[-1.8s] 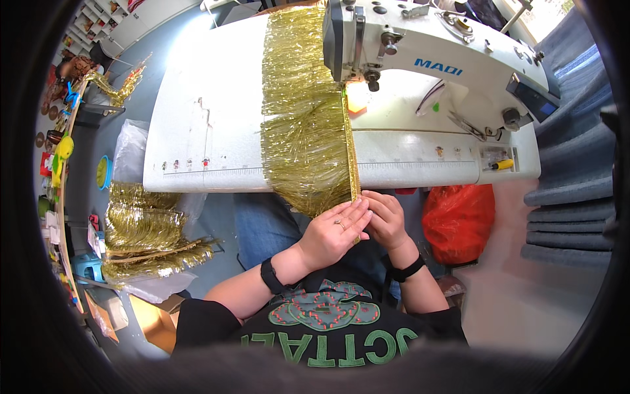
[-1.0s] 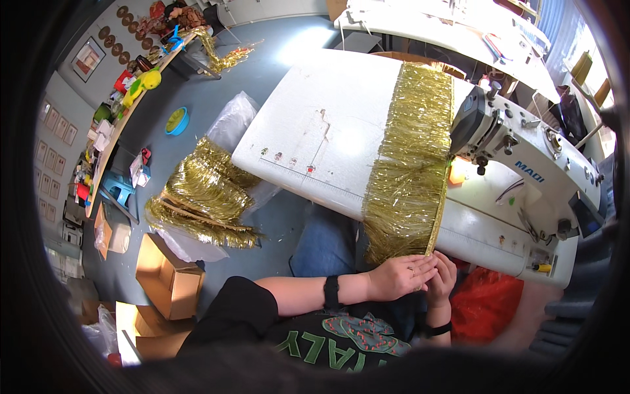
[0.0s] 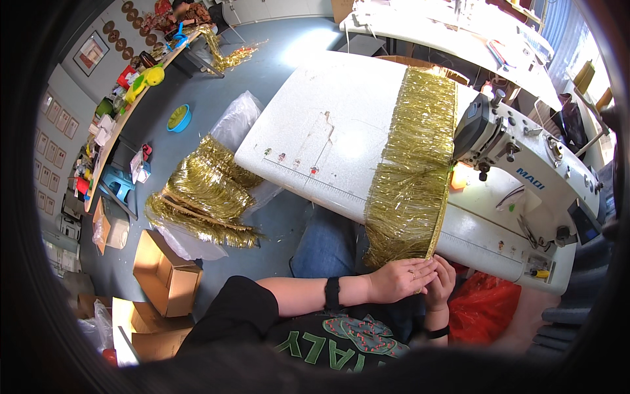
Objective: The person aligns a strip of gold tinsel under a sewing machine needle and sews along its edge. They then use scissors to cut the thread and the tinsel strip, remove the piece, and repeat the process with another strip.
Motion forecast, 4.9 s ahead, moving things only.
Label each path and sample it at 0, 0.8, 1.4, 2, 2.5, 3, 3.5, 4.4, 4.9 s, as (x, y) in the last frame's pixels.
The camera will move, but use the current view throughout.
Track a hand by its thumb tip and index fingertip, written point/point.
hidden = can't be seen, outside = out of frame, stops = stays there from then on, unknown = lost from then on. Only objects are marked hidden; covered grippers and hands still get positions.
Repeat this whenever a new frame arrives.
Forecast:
gold tinsel fringe strip: (413, 165) (415, 172) (416, 176) stops
left hand: (423, 292)/(434, 273) (412, 288)/(428, 272) stops

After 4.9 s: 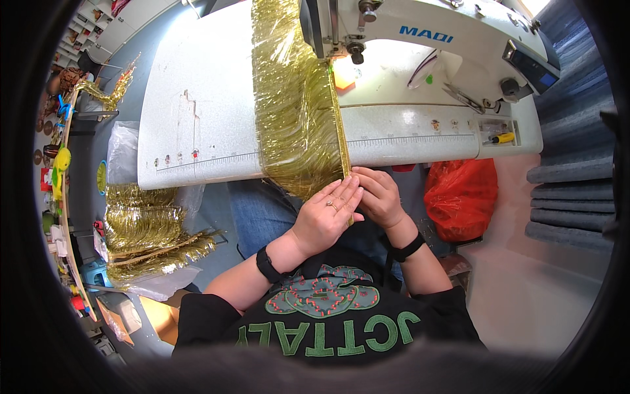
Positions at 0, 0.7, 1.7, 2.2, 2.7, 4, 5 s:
narrow gold ribbon: (344, 148) (343, 148) (343, 146) (342, 145) (331, 144) (367, 134) (336, 141)
left hand: (355, 215)/(360, 187) (355, 214)/(360, 187) (357, 211)/(359, 184) (355, 210)/(357, 181) (342, 211)/(345, 181) (345, 151)/(340, 123) (318, 151)/(330, 131)
right hand: (352, 194)/(352, 182) (353, 194)/(352, 182) (352, 190)/(351, 178) (352, 189)/(350, 178) (366, 155)/(363, 142) (373, 146)/(365, 135) (338, 170)/(332, 156)

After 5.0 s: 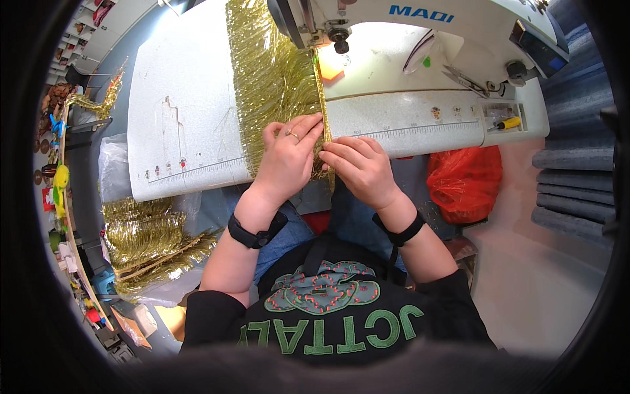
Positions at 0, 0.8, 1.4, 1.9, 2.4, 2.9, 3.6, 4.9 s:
left hand: (310, 147)/(321, 125) (309, 151)/(326, 123) (317, 154)/(327, 127) (323, 152)/(331, 122) (318, 132)/(326, 99) (302, 140)/(311, 104) (323, 132)/(334, 110) (335, 158)/(341, 136)
right hand: (332, 167)/(324, 153) (335, 167)/(328, 156) (336, 170)/(330, 156) (339, 164)/(332, 150) (340, 139)/(332, 127) (336, 114)/(326, 105) (333, 161)/(319, 147) (343, 172)/(336, 166)

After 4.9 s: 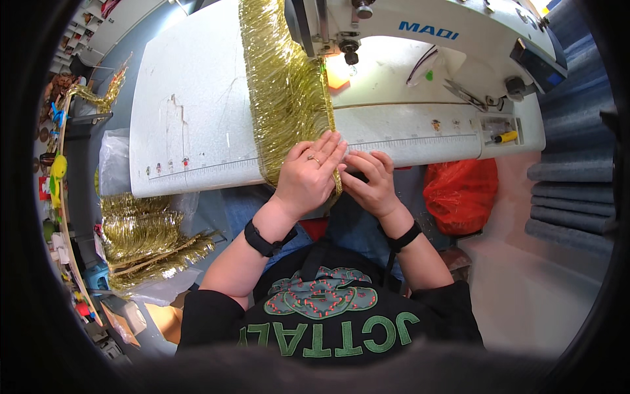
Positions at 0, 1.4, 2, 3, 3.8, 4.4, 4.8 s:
narrow gold ribbon: (334, 133) (325, 125) (329, 127) (321, 129) (310, 127) (333, 136) (334, 139)
left hand: (337, 165)/(343, 143) (311, 154)/(324, 148) (317, 156)/(330, 152) (325, 176)/(323, 141) (307, 174)/(313, 147) (341, 187)/(350, 160) (343, 192)/(351, 165)
right hand: (343, 179)/(337, 172) (345, 102)/(344, 95) (515, 208)/(514, 204) (338, 170)/(332, 155) (343, 180)/(339, 174) (343, 187)/(342, 176) (342, 191)/(343, 178)

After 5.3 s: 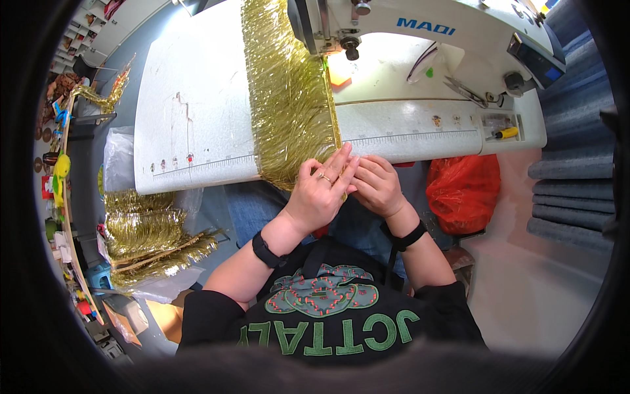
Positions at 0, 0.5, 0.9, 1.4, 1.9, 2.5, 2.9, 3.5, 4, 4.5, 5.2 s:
gold tinsel fringe strip: (291, 98) (291, 97) (288, 90) (284, 80) (288, 80) (287, 100) (291, 101) (291, 99) (288, 100) stops
narrow gold ribbon: (337, 134) (337, 126) (335, 112) (335, 118) (351, 127) (324, 122) (339, 141) (337, 146) (338, 143) (338, 140) (336, 132)
left hand: (349, 186)/(356, 158) (342, 165)/(349, 139) (334, 136)/(339, 119) (331, 108)/(330, 95) (346, 109)/(351, 84) (334, 176)/(331, 145) (348, 200)/(353, 173) (349, 204)/(355, 180) (349, 201)/(354, 176) (351, 200)/(354, 173) (347, 186)/(351, 158)
right hand: (347, 185)/(346, 174) (345, 168)/(346, 161) (342, 144)/(339, 137) (340, 122)/(337, 114) (354, 124)/(349, 112) (356, 177)/(351, 165) (350, 195)/(350, 184) (351, 194)/(352, 184) (350, 190)/(348, 179) (353, 185)/(349, 179) (350, 167)/(346, 157)

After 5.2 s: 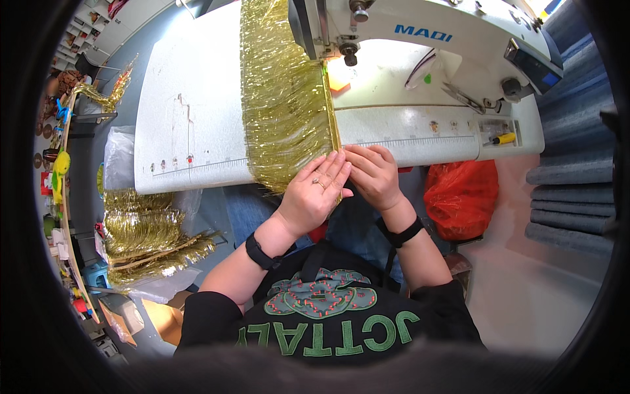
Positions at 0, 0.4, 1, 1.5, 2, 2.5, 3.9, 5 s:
gold tinsel fringe strip: (285, 100) (284, 97) (283, 80) (283, 78) (282, 76) (280, 61) (279, 55) (280, 55)
narrow gold ribbon: (335, 136) (333, 132) (333, 123) (332, 121) (332, 120) (328, 131) (341, 129) (335, 133)
left hand: (344, 190)/(348, 162) (343, 183)/(346, 154) (341, 167)/(341, 139) (338, 159)/(343, 133) (336, 149)/(337, 127) (335, 120)/(327, 104) (331, 134)/(328, 105) (324, 130)/(323, 103)
right hand: (348, 171)/(344, 162) (343, 164)/(341, 155) (341, 160)/(338, 147) (336, 158)/(338, 144) (337, 155)/(337, 141) (334, 132)/(338, 121) (342, 121)/(337, 115) (339, 127)/(336, 118)

